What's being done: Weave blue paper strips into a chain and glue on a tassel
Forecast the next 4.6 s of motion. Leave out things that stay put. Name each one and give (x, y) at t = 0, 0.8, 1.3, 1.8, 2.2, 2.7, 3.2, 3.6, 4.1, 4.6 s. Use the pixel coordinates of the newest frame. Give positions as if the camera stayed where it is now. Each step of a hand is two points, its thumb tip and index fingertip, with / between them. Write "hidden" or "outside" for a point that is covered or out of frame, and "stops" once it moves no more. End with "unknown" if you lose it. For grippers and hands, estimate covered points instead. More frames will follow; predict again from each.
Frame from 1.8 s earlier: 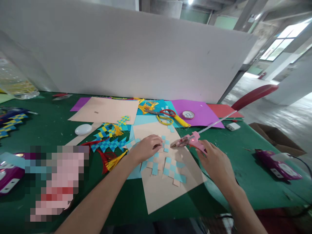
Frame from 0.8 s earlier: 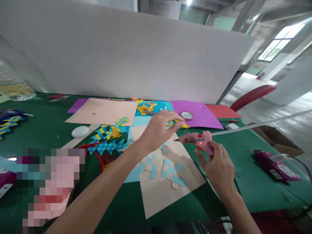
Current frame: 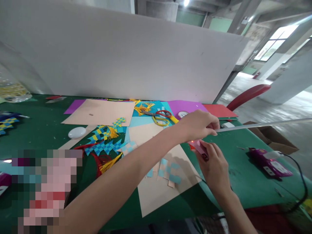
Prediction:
pink hot glue gun: (197, 144) (198, 143) (194, 140) (187, 144) (184, 144) (183, 145) (203, 141) (206, 145) stops
blue and peach woven paper piece: (159, 145) (159, 145) (159, 145) (159, 145) (159, 145) (159, 145) (159, 145) (159, 145) (158, 145) (142, 125)
blue and peach woven paper piece: (170, 172) (170, 172) (170, 172) (170, 172) (170, 172) (170, 172) (170, 172) (170, 172) (169, 172) (182, 162)
left hand: (215, 133)/(216, 133) (212, 131)/(217, 137) (165, 126)/(169, 128) (156, 145)/(158, 146) (155, 145)/(158, 146) (155, 145)/(157, 146) (155, 145)/(158, 147) (155, 145)/(158, 146) (157, 146)/(158, 139) (146, 126)/(147, 125)
right hand: (198, 150)/(199, 142) (200, 150)/(200, 142) (198, 150)/(199, 143) (193, 155)/(193, 147) (192, 155)/(192, 147) (190, 155)/(189, 148) (205, 151)/(209, 144) (204, 157)/(206, 150) (174, 170)/(171, 168) (189, 161)/(188, 158)

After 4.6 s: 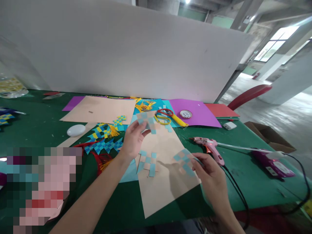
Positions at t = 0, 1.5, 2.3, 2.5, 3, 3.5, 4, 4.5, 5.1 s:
blue and peach woven paper piece: (147, 122) (166, 143) (165, 143) (165, 143) (167, 143) (167, 147) (170, 144) (172, 149) (169, 144)
blue and peach woven paper piece: (185, 161) (175, 162) (174, 163) (174, 162) (175, 163) (174, 167) (171, 165) (171, 170) (169, 165)
left hand: (149, 124)/(150, 123) (168, 144)/(165, 145) (170, 150)/(168, 143) (169, 150)/(167, 142) (170, 151)/(169, 145) (171, 156)/(170, 150) (172, 155)/(169, 154) (173, 160)/(170, 158) (171, 154)/(166, 153)
right hand: (193, 160)/(192, 158) (177, 153)/(185, 149) (176, 153)/(184, 148) (176, 153)/(182, 147) (174, 153)/(176, 157) (173, 156)/(175, 159) (173, 153)/(176, 157) (172, 156)/(174, 159) (174, 155)/(173, 161)

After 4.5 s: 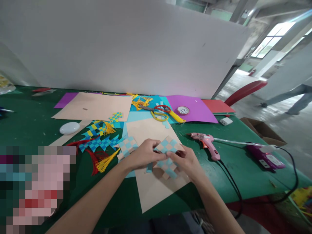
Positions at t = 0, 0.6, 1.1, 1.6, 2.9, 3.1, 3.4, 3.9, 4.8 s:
blue and peach woven paper piece: (168, 145) (165, 140) (162, 137) (158, 134) (158, 134) (160, 135) (161, 137) (158, 134) (158, 134)
blue and peach woven paper piece: (167, 166) (165, 161) (163, 158) (161, 156) (161, 156) (163, 155) (167, 152) (164, 152) (164, 149)
left hand: (169, 156)/(166, 155) (167, 151)/(162, 150) (164, 148)/(162, 146) (162, 143)/(158, 142) (162, 143)/(159, 142) (162, 142)/(160, 141) (158, 136)/(155, 126) (162, 146)/(164, 141) (160, 147)/(163, 142)
right hand: (168, 152)/(170, 155) (170, 152)/(169, 157) (175, 148)/(171, 147) (178, 146)/(179, 161) (176, 147)/(173, 147) (173, 149)/(172, 156) (176, 146)/(178, 138) (169, 154)/(164, 149) (202, 148)/(211, 148)

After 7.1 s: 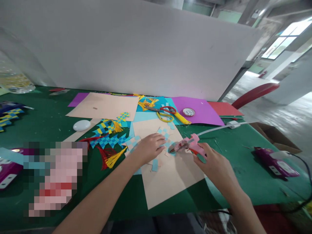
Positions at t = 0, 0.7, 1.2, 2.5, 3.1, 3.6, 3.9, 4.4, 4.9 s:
pink hot glue gun: (190, 144) (188, 143) (189, 144) (195, 144) (188, 142) (193, 144) (197, 144) (215, 143) (217, 144)
right hand: (195, 154)/(197, 147) (194, 154)/(195, 147) (196, 154)/(197, 147) (202, 154)/(203, 147) (196, 152)/(197, 145) (202, 154)/(201, 148) (205, 154)/(207, 147) (214, 149)/(222, 148) (175, 161)/(173, 162)

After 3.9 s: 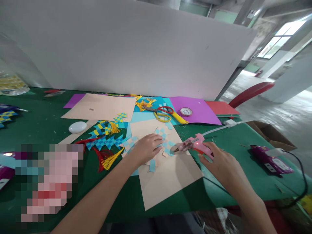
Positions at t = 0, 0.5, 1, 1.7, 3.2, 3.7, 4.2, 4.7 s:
pink hot glue gun: (195, 144) (212, 143) stops
blue and peach woven paper piece: (151, 166) (151, 166) (151, 166) (151, 166) (180, 148) (174, 147) (151, 118) (168, 167)
left hand: (163, 147)/(165, 143) (163, 147)/(165, 143) (164, 148)/(166, 142) (163, 148)/(165, 143) (161, 136)/(167, 138) (167, 144)/(161, 148) (148, 125)/(146, 125) (166, 156)/(165, 159)
right hand: (202, 154)/(204, 147) (212, 149)/(219, 147) (173, 161)/(171, 162) outside (194, 155)/(193, 156) (186, 153)/(187, 158) (179, 194)/(167, 188) (182, 147)/(169, 152)

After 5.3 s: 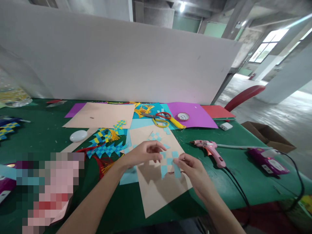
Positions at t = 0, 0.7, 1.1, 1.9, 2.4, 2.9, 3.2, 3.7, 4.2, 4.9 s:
blue and peach woven paper piece: (170, 163) (174, 161) (169, 179) (167, 167) (166, 162) stops
left hand: (162, 154)/(165, 152) (161, 153)/(162, 150) (163, 160)/(162, 154) (156, 143)/(156, 145) (157, 150)/(160, 150) (160, 154)/(160, 152) (160, 156)/(159, 152) (162, 153)/(159, 152) (161, 151)/(159, 152) (160, 151)/(159, 152)
right hand: (174, 160)/(177, 167) (178, 167)/(176, 168) (167, 179)/(165, 172) (174, 160)/(175, 164) (172, 157)/(174, 161) (172, 156)/(175, 162) (172, 156)/(175, 161) (173, 156)/(176, 161) (172, 154)/(176, 161) (169, 161)/(167, 153)

